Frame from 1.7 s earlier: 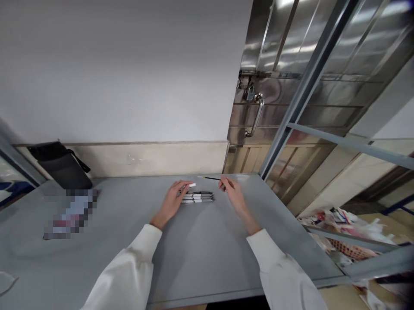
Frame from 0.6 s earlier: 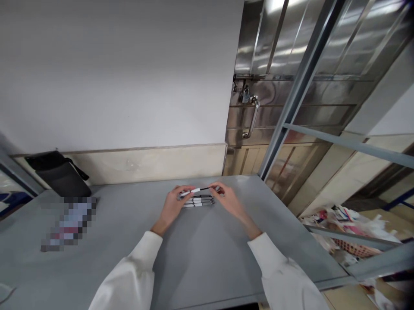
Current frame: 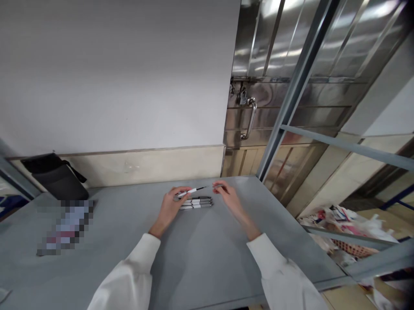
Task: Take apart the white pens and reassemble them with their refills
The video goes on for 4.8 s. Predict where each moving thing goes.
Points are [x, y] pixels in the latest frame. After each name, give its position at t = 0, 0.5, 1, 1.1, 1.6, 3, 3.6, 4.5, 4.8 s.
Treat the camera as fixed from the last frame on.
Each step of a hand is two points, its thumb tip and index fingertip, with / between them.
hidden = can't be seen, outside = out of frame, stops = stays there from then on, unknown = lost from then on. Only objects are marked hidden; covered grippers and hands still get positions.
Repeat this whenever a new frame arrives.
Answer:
white pen: [188, 193] [189, 193] [191, 194] [191, 195] [193, 198] [192, 197] [192, 196] [224, 188] [225, 188]
right hand: [217, 185]/[213, 186] [215, 186]/[212, 185] [208, 190]/[207, 188] [206, 191]/[205, 189] [206, 189]/[203, 194] [205, 193]/[202, 191] [202, 195]/[198, 193] [233, 173]/[229, 181] [235, 174]/[231, 180]

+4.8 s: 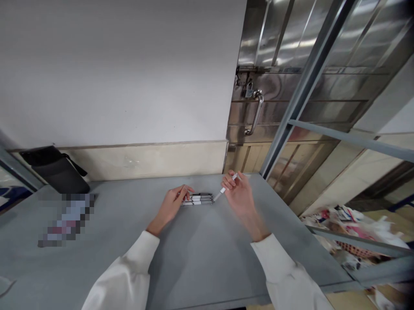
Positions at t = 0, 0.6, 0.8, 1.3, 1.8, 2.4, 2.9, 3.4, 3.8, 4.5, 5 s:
white pen: [227, 185] [227, 185] [227, 185] [227, 185] [226, 184] [226, 184] [227, 185] [226, 186] [200, 192] [198, 186] [198, 186]
left hand: [188, 187]/[194, 193] [189, 188]/[195, 194] [189, 188]/[195, 195] [189, 188]/[195, 195] [189, 188]/[195, 195] [188, 188]/[195, 195] [189, 189]/[195, 196] [190, 189]/[196, 188] [200, 198]/[201, 184] [187, 184]/[185, 186] [187, 184]/[185, 185]
right hand: [237, 171]/[234, 177] [238, 171]/[234, 176] [240, 171]/[236, 176] [238, 173]/[237, 175] [240, 173]/[237, 175] [239, 173]/[237, 175] [240, 172]/[237, 176] [236, 172]/[233, 178] [207, 192]/[204, 189] [212, 189]/[210, 188] [214, 186]/[211, 185]

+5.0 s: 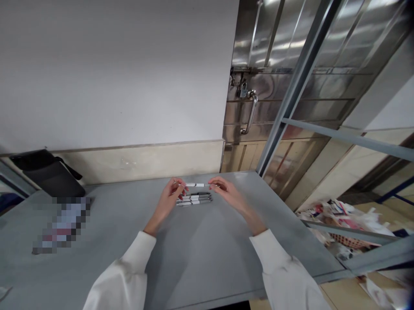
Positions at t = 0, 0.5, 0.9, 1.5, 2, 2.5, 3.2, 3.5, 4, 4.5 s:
white pen: [197, 185] [197, 189] [197, 209] [193, 231] stops
left hand: [185, 184]/[184, 186] [186, 188]/[184, 189] [189, 212]/[191, 211] [183, 240]/[185, 231] [189, 224]/[189, 217] [192, 208]/[196, 206] [193, 196]/[196, 198] [190, 194]/[191, 202] stops
right hand: [212, 185]/[209, 184] [210, 188]/[208, 189] [206, 211]/[206, 210] [205, 236]/[204, 229] [200, 219]/[202, 219] [205, 202]/[205, 201] [206, 194]/[204, 199] [206, 194]/[203, 200] [205, 193]/[203, 192] [204, 195]/[203, 194]

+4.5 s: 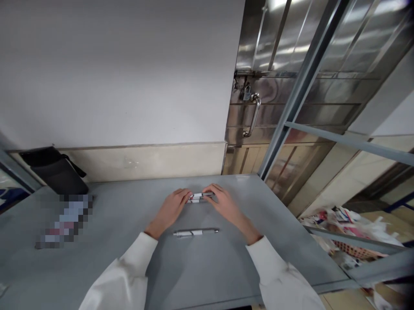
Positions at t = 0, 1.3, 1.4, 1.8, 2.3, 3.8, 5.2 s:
white pen: [197, 195] [196, 192] [196, 190] [190, 189] stops
left hand: [192, 194]/[192, 202] [191, 191]/[191, 200] [192, 192]/[194, 195] [189, 191]/[190, 190] stops
right hand: [204, 196]/[203, 196] [208, 191]/[206, 189] [210, 189]/[206, 188] [215, 182]/[212, 184] [217, 181]/[214, 185] [219, 179]/[217, 184] [217, 181]/[216, 181]

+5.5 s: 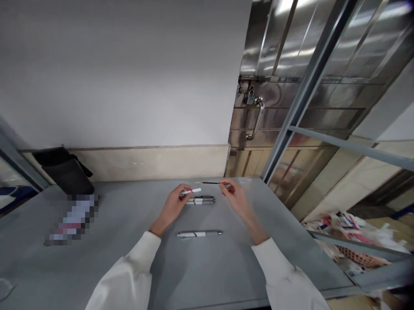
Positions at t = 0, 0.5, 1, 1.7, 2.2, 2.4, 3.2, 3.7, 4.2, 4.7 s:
thin black pen refill: [209, 183] [210, 184] [214, 186] [209, 185] [210, 186] [209, 189] stops
right hand: [220, 184]/[219, 184] [224, 181]/[222, 191] [227, 180]/[226, 195] [220, 184]/[220, 188] [220, 185]/[220, 188] [217, 188]/[216, 188] [215, 189]/[217, 198] [222, 184]/[221, 186] [221, 184]/[221, 183] [214, 189]/[214, 189]

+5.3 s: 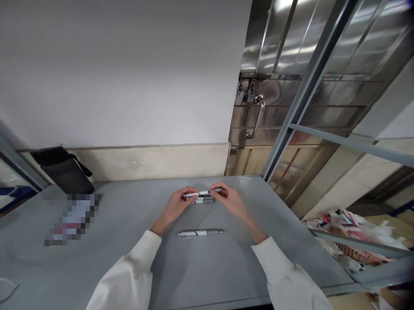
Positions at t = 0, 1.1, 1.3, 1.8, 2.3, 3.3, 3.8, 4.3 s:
white pen: [198, 194] [199, 194] [199, 194] [200, 194] [201, 193] [199, 191] [202, 203] [229, 191]
left hand: [197, 195]/[199, 194] [198, 196]/[199, 195] [198, 196]/[199, 194] [199, 196]/[200, 195] [200, 197]/[201, 194] [198, 192]/[198, 190] [207, 199]/[208, 202] [195, 193]/[199, 200]
right hand: [212, 192]/[211, 190] [216, 190]/[213, 189] [216, 189]/[213, 191] [218, 189]/[214, 189] [219, 190]/[214, 189] [214, 191]/[209, 191] [207, 193]/[204, 193] [235, 174]/[232, 183]

